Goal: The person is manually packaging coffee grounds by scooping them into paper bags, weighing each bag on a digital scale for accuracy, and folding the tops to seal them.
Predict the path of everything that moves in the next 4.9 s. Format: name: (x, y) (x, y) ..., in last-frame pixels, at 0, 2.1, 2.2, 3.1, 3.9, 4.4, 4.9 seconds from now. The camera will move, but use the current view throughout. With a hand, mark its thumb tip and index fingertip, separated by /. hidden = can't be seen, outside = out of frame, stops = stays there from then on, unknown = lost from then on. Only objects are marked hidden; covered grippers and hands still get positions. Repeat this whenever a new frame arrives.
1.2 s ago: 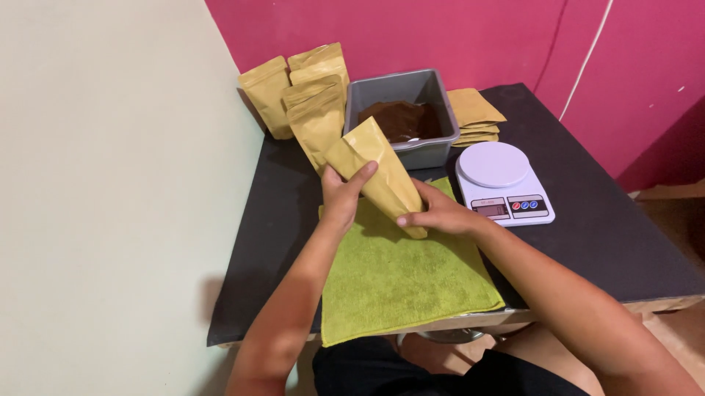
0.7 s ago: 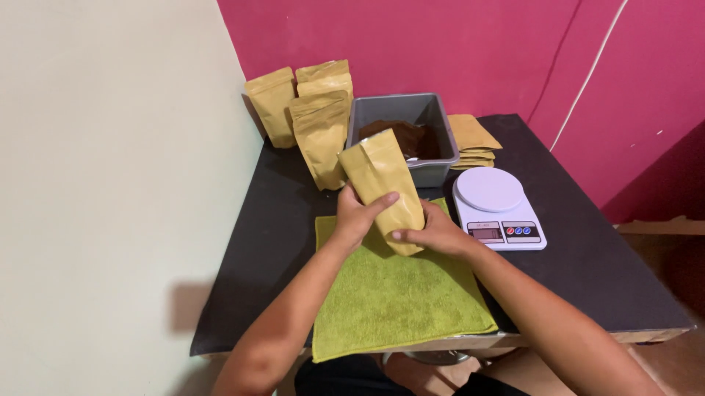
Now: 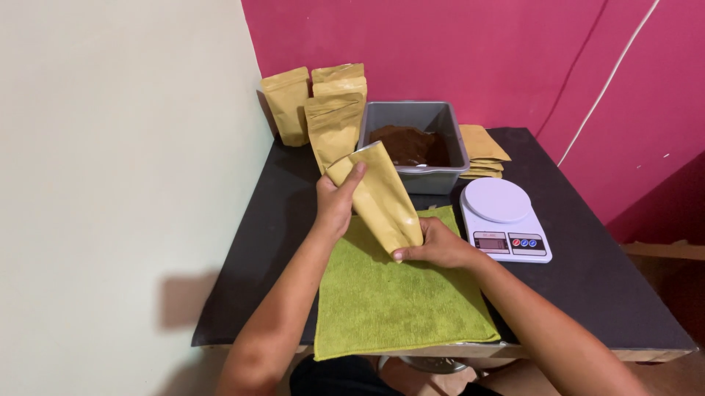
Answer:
open kraft paper pouch: (377, 199) (308, 157) (308, 158) (337, 179) (334, 176) (338, 182) (339, 185)
left hand: (367, 162)/(356, 159) (334, 173)/(301, 149) (334, 173)/(301, 147) (361, 196)/(338, 147) (355, 192)/(328, 146) (357, 199)/(337, 155) (358, 203)/(338, 158)

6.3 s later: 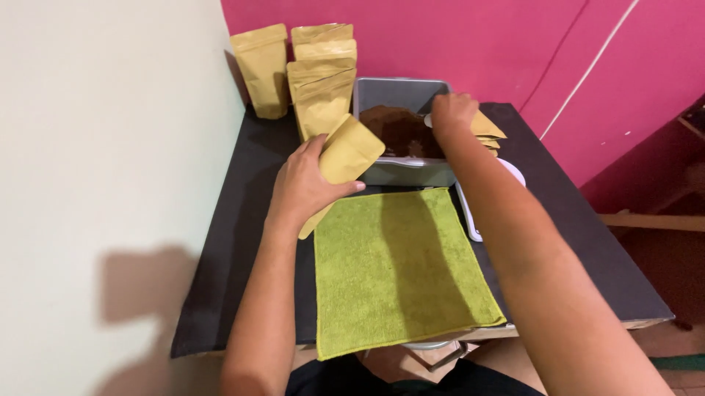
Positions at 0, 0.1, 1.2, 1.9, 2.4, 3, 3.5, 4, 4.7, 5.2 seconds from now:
white plastic spoon: (428, 120) (427, 119) (391, 144) (426, 147) (414, 143) (397, 138) (404, 103) (362, 112) (422, 153) (394, 149)
left hand: (360, 191)/(328, 138) (358, 189)/(326, 136) (353, 186)/(324, 136) (350, 185)/(322, 136) (354, 183)/(316, 132) (361, 181)/(320, 137) (368, 176)/(334, 143) (369, 171)/(337, 146) (353, 179)/(314, 135) (357, 181)/(320, 144)
right hand: (444, 107)/(445, 110) (439, 111)/(441, 112) (395, 144)/(389, 142) (431, 119)/(430, 125) (403, 153)/(392, 158) (413, 127)/(412, 129) (425, 84)/(418, 91) (366, 106)/(355, 107) (418, 151)/(422, 146) (401, 143)/(397, 141)

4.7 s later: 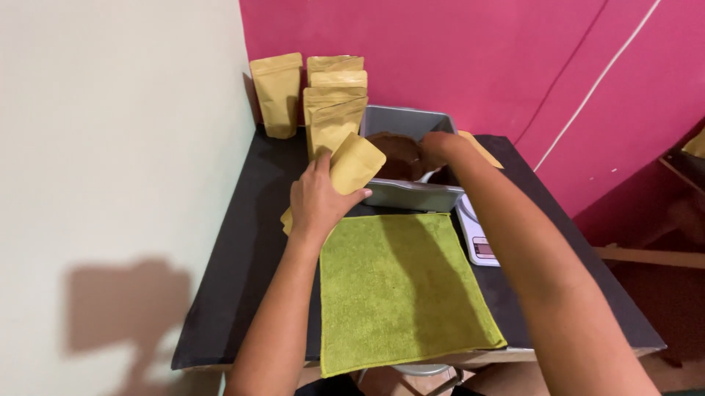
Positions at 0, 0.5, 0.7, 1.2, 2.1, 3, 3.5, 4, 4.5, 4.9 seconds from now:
open kraft paper pouch: (342, 179) (344, 184) (349, 190) (357, 190) (354, 180) (352, 185) stops
white plastic spoon: (427, 176) (402, 171) (411, 162) (412, 133) (438, 134) (396, 174) (405, 147) (376, 138) (410, 111) (411, 149)
left hand: (367, 196)/(331, 153) (371, 198)/(337, 161) (377, 199)/(342, 166) (385, 196)/(351, 176) (376, 195)/(343, 158) (377, 202)/(341, 160) (384, 198)/(346, 169) (385, 192)/(345, 173) (383, 192)/(345, 163) (378, 193)/(341, 164)
right hand: (424, 174)/(427, 169) (409, 166)/(405, 164) (423, 155)/(418, 150) (437, 118)/(428, 119) (447, 120)/(447, 122) (395, 173)/(390, 169) (425, 136)/(418, 137) (384, 130)/(377, 131) (437, 106)/(432, 99) (425, 141)/(427, 143)

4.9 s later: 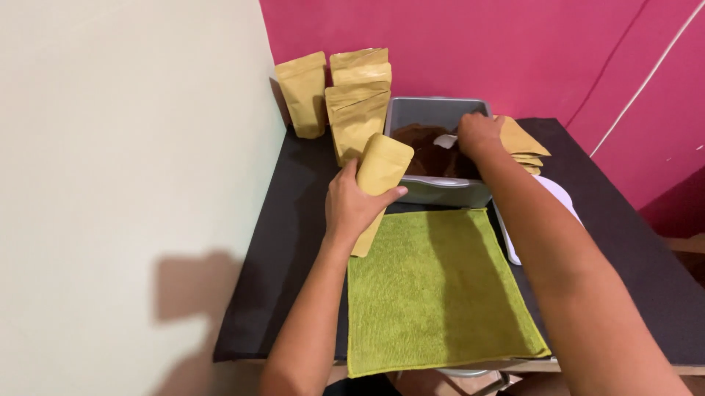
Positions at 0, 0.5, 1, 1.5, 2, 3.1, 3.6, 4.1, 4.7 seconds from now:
white plastic spoon: (447, 141) (421, 160) (440, 146) (405, 140) (458, 133) (428, 165) (438, 141) (458, 148) (479, 156)
right hand: (462, 131)/(465, 132) (431, 171)/(423, 171) (465, 127)/(456, 128) (417, 134)/(409, 141) (475, 106)/(478, 109) (437, 166)/(434, 167) (461, 129)/(456, 127) (405, 139)/(402, 138) (480, 129)/(479, 124)

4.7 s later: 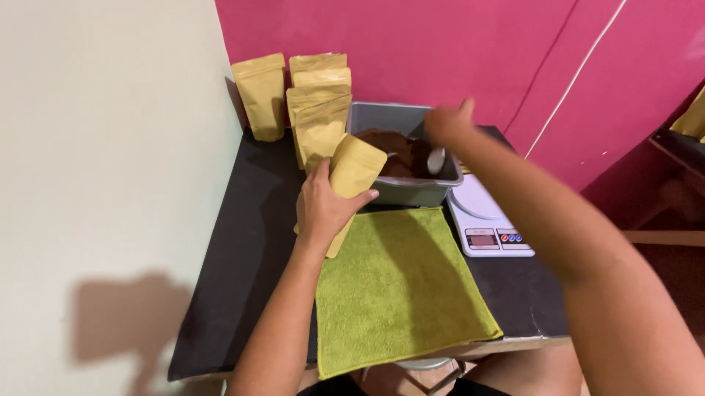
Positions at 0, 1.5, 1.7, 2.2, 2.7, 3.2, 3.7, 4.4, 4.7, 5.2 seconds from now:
open kraft paper pouch: (348, 189) (348, 188) (347, 190) (348, 188) (356, 175) (399, 192) (411, 203) stops
white plastic spoon: (437, 160) (396, 130) (389, 136) (379, 123) (446, 174) (461, 179) hidden hidden hidden hidden
left hand: (380, 195)/(333, 158) (379, 192)/(331, 160) (379, 193)/(330, 159) (381, 195)/(331, 156) (394, 185)/(337, 138) (423, 206)/(378, 158) (393, 188)/(400, 184) (391, 186)/(387, 187) (356, 173)/(355, 160) (366, 175)/(365, 160)
right hand: (437, 134)/(436, 130) (418, 117)/(409, 119) (403, 122)/(395, 124) (397, 105)/(391, 102) (430, 180)/(431, 155) (397, 254)/(408, 208) (425, 237)/(425, 186) (451, 148)/(461, 129) (433, 182)/(444, 183) (447, 165)/(451, 171)

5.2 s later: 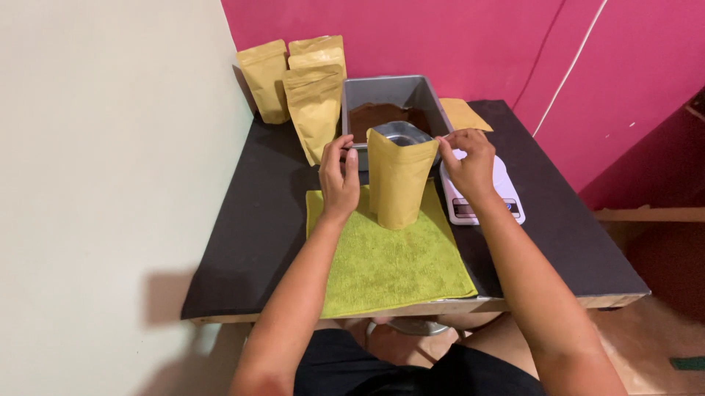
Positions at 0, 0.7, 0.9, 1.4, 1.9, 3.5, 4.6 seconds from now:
open kraft paper pouch: (399, 177) (399, 177) (400, 174) (402, 175) (400, 179) (401, 185) (407, 196)
left hand: (351, 150)/(352, 137) (370, 155)/(379, 154) (388, 163)/(387, 154) (408, 185)/(392, 168) (413, 187)/(396, 177) (373, 189)/(368, 164) (388, 188)/(381, 173)
right hand: (437, 140)/(441, 146) (437, 141)/(432, 136) (439, 142)/(431, 139) (439, 144)/(427, 148) (439, 149)/(433, 166) (439, 197)/(422, 158) (421, 169)/(433, 179)

